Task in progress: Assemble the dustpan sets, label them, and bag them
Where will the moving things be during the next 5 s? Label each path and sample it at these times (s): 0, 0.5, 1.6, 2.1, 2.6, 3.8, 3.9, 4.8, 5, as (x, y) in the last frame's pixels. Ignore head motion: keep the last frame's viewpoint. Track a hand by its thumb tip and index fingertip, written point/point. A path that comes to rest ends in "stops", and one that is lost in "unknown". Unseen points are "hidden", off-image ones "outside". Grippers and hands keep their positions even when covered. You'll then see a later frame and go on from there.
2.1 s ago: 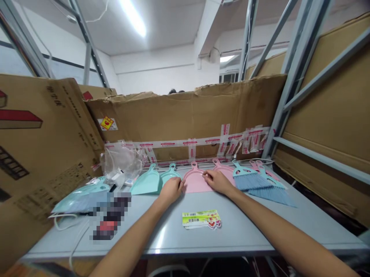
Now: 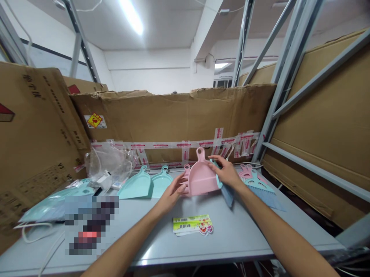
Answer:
teal dustpan: (136, 185) (136, 185) (165, 177) (181, 182) (189, 188) (181, 175) (181, 175) (177, 178) (177, 179)
pink dustpan: (202, 176) (204, 173) (217, 179) stops
teal brush with blue bristles: (225, 188) (227, 184) (219, 185) (220, 182) (222, 182) (210, 169) (209, 169) (198, 174) (192, 178)
left hand: (185, 185)/(187, 174) (181, 184)/(181, 174) (177, 193)/(174, 199) (169, 178)/(169, 173) (178, 184)/(177, 180) (173, 180)/(167, 170) (173, 180)/(167, 170) unknown
right hand: (210, 163)/(208, 158) (212, 163)/(211, 158) (197, 182)/(186, 172) (201, 180)/(192, 180) (201, 179)/(194, 177) (215, 160)/(214, 163) (214, 161)/(213, 164) (203, 171)/(203, 162) (197, 177)/(198, 167)

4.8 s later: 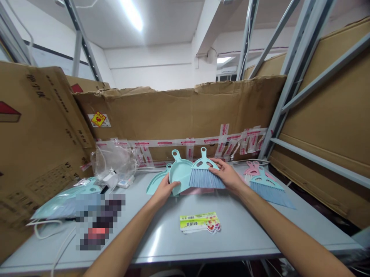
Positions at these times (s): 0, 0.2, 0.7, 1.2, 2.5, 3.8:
teal dustpan: (183, 176) (182, 177) (190, 180) (191, 180) (190, 182) (184, 185)
teal brush with blue bristles: (205, 172) (199, 176) (190, 181) (191, 182) (190, 184) (185, 187)
right hand: (209, 168)/(208, 159) (203, 174)/(203, 164) (198, 178)/(200, 163) (195, 180)/(195, 172) (195, 177)/(193, 172) (191, 179)/(189, 175)

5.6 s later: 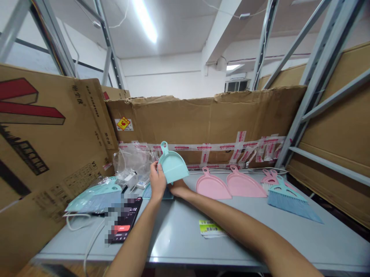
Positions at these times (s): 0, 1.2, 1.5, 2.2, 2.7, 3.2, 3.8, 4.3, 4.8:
teal dustpan: (149, 192) (163, 186) stops
teal dustpan: (173, 167) (204, 183) (206, 185) (207, 186) (207, 187) (208, 188) (209, 188) (210, 189) hidden
teal brush with blue bristles: (165, 194) (161, 187) stops
teal brush with blue bristles: (288, 199) (283, 197) (283, 194) (270, 189) (273, 201) (259, 202) (265, 213) (270, 218) (262, 216)
left hand: (159, 164)/(159, 162) (194, 177)/(191, 174) (195, 179)/(194, 176) unknown
right hand: (165, 183)/(163, 174) (269, 173)/(276, 176) (270, 167)/(277, 168) (256, 161)/(247, 160) (256, 178)/(256, 185) (230, 187)/(238, 196) (252, 188)/(253, 202) (258, 182)/(257, 195) (252, 185)/(252, 199)

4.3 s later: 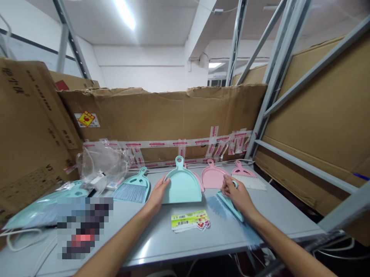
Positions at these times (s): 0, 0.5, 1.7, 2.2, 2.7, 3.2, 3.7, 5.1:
teal dustpan: (182, 185) hidden (179, 189) (166, 175) (175, 180) (174, 180) (172, 181) hidden
pink dustpan: (200, 183) (200, 183) (200, 183) (200, 183) (200, 183) (200, 183) (200, 183) (189, 182)
teal brush with blue bristles: (230, 208) (223, 207) (181, 183) (173, 177) (176, 182) (174, 182) (172, 183) hidden
right hand: (224, 175)/(223, 187) (218, 179)/(219, 191) (173, 148)/(166, 153) (178, 168)/(180, 156) (181, 170)/(182, 172) (179, 173)/(176, 174) (178, 175)/(177, 175) (193, 171)/(190, 169)

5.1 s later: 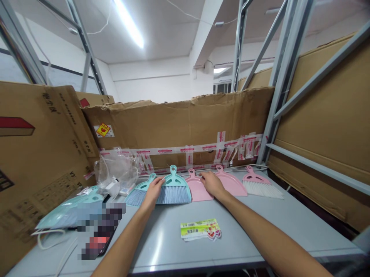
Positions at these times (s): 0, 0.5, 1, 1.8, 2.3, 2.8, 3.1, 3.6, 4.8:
teal dustpan: hidden (175, 196) (176, 194) (170, 184) stops
pink dustpan: (198, 189) (204, 177) (204, 177) (204, 179) (203, 173) (198, 196) (194, 197) (182, 184) (185, 189)
teal brush with blue bristles: (139, 194) (139, 194) (146, 189) (146, 189) (146, 188) (147, 192) stops
teal brush with blue bristles: hidden (175, 197) (175, 195) (176, 183) stops
pink brush with white bristles: (259, 183) (259, 183) (259, 183) (259, 183) (259, 183) (259, 183) (259, 183) (253, 183) (239, 183)
right hand: (202, 177)/(199, 175) (212, 165)/(207, 161) (211, 164)/(208, 161) (211, 165)/(207, 164) (211, 161)/(208, 160) (203, 180)/(202, 181) (205, 177)/(203, 179) (246, 170)/(252, 169) (230, 159)/(229, 158)

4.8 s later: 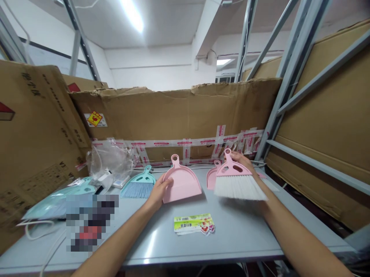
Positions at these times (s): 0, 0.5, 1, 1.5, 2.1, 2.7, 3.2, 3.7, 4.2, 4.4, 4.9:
pink dustpan: (180, 183) (183, 186) (185, 182) (187, 183) (185, 187) (184, 187) (185, 187) (184, 187) (204, 177) (208, 177) (205, 182)
pink brush with white bristles: (236, 179) (203, 194) (193, 187) (189, 188) (184, 191) (184, 191) (184, 190) (184, 190) (204, 179) (208, 179) (206, 183)
left hand: (173, 178)/(173, 172) (179, 179)/(181, 173) (184, 183)/(184, 174) (180, 182)/(183, 172) (181, 182)/(182, 176) (182, 181)/(182, 176) (183, 181)/(184, 175) (182, 179)/(183, 175) (183, 184)/(184, 183) (185, 190)/(186, 184) (192, 196)/(194, 196)
right hand: (228, 154)/(227, 154) (202, 171)/(200, 164) (196, 174)/(197, 168) (192, 177)/(191, 176) (187, 183)/(187, 178) (186, 181)/(185, 177) (186, 181)/(186, 177) (186, 180)/(186, 177) (204, 169)/(203, 167) (208, 168)/(207, 167) (207, 168)/(207, 170)

